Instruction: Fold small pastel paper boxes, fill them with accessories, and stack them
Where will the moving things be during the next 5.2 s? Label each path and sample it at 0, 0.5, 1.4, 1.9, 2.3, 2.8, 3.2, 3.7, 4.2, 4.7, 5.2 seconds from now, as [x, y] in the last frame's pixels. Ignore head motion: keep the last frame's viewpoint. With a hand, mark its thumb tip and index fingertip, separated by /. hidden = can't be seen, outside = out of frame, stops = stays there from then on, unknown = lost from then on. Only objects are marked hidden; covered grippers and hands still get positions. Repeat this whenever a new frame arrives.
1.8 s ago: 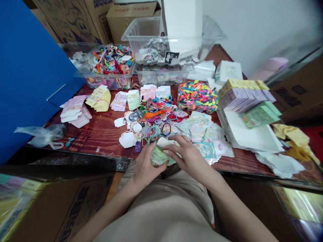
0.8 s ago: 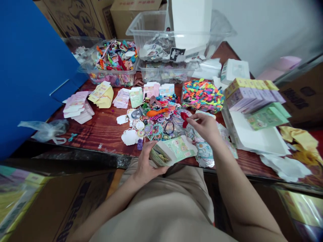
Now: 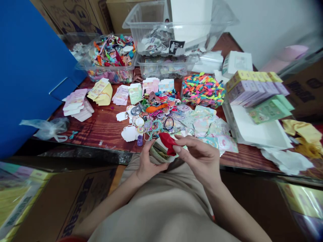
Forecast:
green pastel paper box: [160, 153] [163, 151] [165, 151] [169, 143] [166, 146] [165, 144] [164, 146] [168, 148] [169, 148] stops
red accessory: [168, 143] [172, 124] stops
small neon accessories: hidden hidden [212, 83] [176, 131] [168, 137] [172, 143] [165, 144] hidden hidden hidden hidden
left hand: [168, 161]/[153, 141] [169, 158]/[156, 139] [171, 158]/[161, 138] [174, 149]/[163, 131] [172, 149]/[162, 132] [172, 151]/[159, 132] [172, 153]/[159, 134] [175, 156]/[169, 141] [176, 154]/[165, 135] [175, 155]/[168, 137] [177, 156]/[169, 137]
right hand: [177, 147]/[178, 143] [190, 111]/[188, 110] [207, 82]/[211, 86] [180, 127]/[180, 130] [173, 137]/[169, 136] [181, 130]/[175, 132] [182, 140]/[177, 140] [174, 149]/[172, 151] [178, 138]/[177, 142] [174, 145]/[173, 150] [175, 144]/[171, 148]

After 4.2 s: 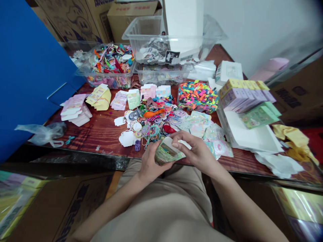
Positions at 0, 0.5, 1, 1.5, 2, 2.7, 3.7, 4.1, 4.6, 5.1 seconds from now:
green pastel paper box: [166, 153] [166, 156] [167, 155] [166, 155] [166, 158] [166, 160] [281, 115] stops
green pastel paper box: [181, 148] [181, 148] [181, 148] [181, 148] [181, 148] [181, 148] [184, 149] [177, 154] [172, 174] [178, 184]
left hand: [172, 159]/[161, 140] [172, 160]/[165, 142] [174, 161]/[165, 142] [175, 163]/[164, 144] [159, 149]/[160, 140] [159, 147]/[166, 141] [175, 156]/[175, 143] [173, 161]/[173, 149] [170, 178]/[170, 167] [180, 185]/[174, 170]
right hand: [173, 143]/[173, 147] [170, 150]/[170, 155] [171, 149]/[168, 153] [171, 150]/[168, 144] [171, 150]/[167, 145] [171, 157]/[166, 145] [236, 134]/[235, 127] [175, 146]/[176, 134] [175, 165]/[173, 172] [183, 161]/[177, 152]

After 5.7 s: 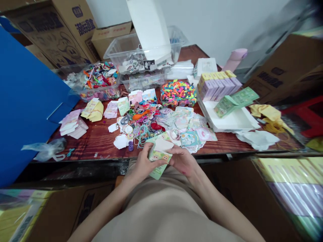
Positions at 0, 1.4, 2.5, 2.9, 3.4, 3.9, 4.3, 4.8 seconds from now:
green pastel paper box: [159, 160] [160, 162] [162, 164] [160, 157] [155, 156] [146, 156] [158, 149] [163, 154]
teal illustrated packet: [189, 139] [189, 139] [189, 139] [189, 139] [189, 139] [189, 139] [189, 134] [176, 143]
left hand: [165, 160]/[157, 146] [156, 148]/[157, 141] [160, 147]/[161, 139] [155, 145]/[152, 140] [155, 151]/[151, 140] [147, 145]/[152, 142] [163, 156]/[155, 139] [162, 159]/[161, 141]
right hand: [167, 151]/[162, 143] [167, 149]/[164, 148] [171, 158]/[165, 149] [168, 168]/[165, 158] [178, 135]/[175, 135] [182, 129]/[181, 120] [192, 137]/[190, 127] [186, 141]/[180, 139]

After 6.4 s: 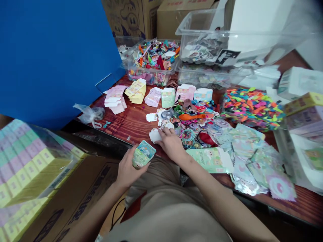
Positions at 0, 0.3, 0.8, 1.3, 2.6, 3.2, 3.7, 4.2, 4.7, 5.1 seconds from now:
green pastel paper box: [141, 158] [139, 155] [141, 151] [143, 149] [147, 152] [148, 149] [150, 146] [160, 150] [166, 153] [164, 154]
teal illustrated packet: [147, 149] [145, 146] [147, 143] [145, 137] hidden hidden hidden hidden hidden hidden
white die-cut sticker: [156, 135] [157, 136] [157, 134] [145, 140] hidden hidden hidden hidden hidden hidden
left hand: [147, 161]/[139, 145] [145, 158]/[137, 143] [146, 154]/[139, 138] [148, 154]/[140, 137] [151, 158]/[142, 141] [155, 156]/[144, 138] [155, 153]/[146, 137] [166, 155]/[158, 137] [169, 158]/[163, 139] [167, 159]/[163, 141]
right hand: [157, 141]/[157, 132] [158, 137]/[158, 134] [160, 131]/[163, 134] [149, 139]/[148, 137] [168, 123]/[173, 124] [155, 144]/[153, 141] [152, 152]/[150, 145] [239, 130]/[235, 128] [240, 111]/[247, 117] [257, 101]/[258, 108]

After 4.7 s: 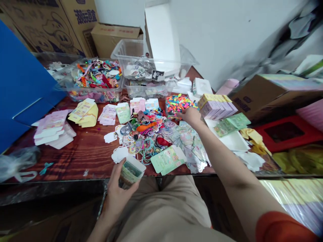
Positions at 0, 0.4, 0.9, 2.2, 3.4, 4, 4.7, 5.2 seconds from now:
green pastel paper box: [131, 172] [130, 174] [132, 175] [141, 171] [135, 174] [138, 174] [150, 173] [154, 178]
small neon accessories: hidden hidden hidden [184, 109] [133, 166] [140, 177] hidden hidden
left hand: [136, 176]/[125, 160] [135, 177]/[125, 162] [136, 179]/[126, 162] [147, 175]/[135, 158] [144, 173]/[131, 159] [147, 180]/[129, 164] [158, 183]/[144, 161] [148, 168]/[147, 161]
right hand: [177, 114]/[182, 117] [183, 105]/[186, 109] [180, 107]/[181, 108] [179, 109]/[184, 113] [143, 170]/[131, 166] [149, 177]/[145, 169] [155, 164]/[152, 160] [157, 169]/[154, 167]

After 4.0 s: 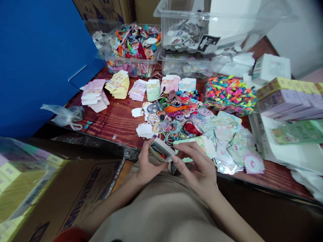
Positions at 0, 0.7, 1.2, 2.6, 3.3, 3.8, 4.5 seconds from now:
green pastel paper box: [161, 151] [173, 155] [177, 161] [203, 168] [191, 190] stops
left hand: [167, 160]/[152, 140] [179, 166]/[168, 141] [171, 149]/[172, 142] [196, 159]/[197, 144] [185, 180]/[186, 171] [186, 182]/[190, 165] [186, 175]/[189, 171]
right hand: [174, 157]/[172, 148] [182, 148]/[177, 143] [183, 153]/[179, 150] [217, 165]/[209, 149] [199, 183]/[190, 177] [205, 181]/[199, 179] [206, 189]/[194, 178]

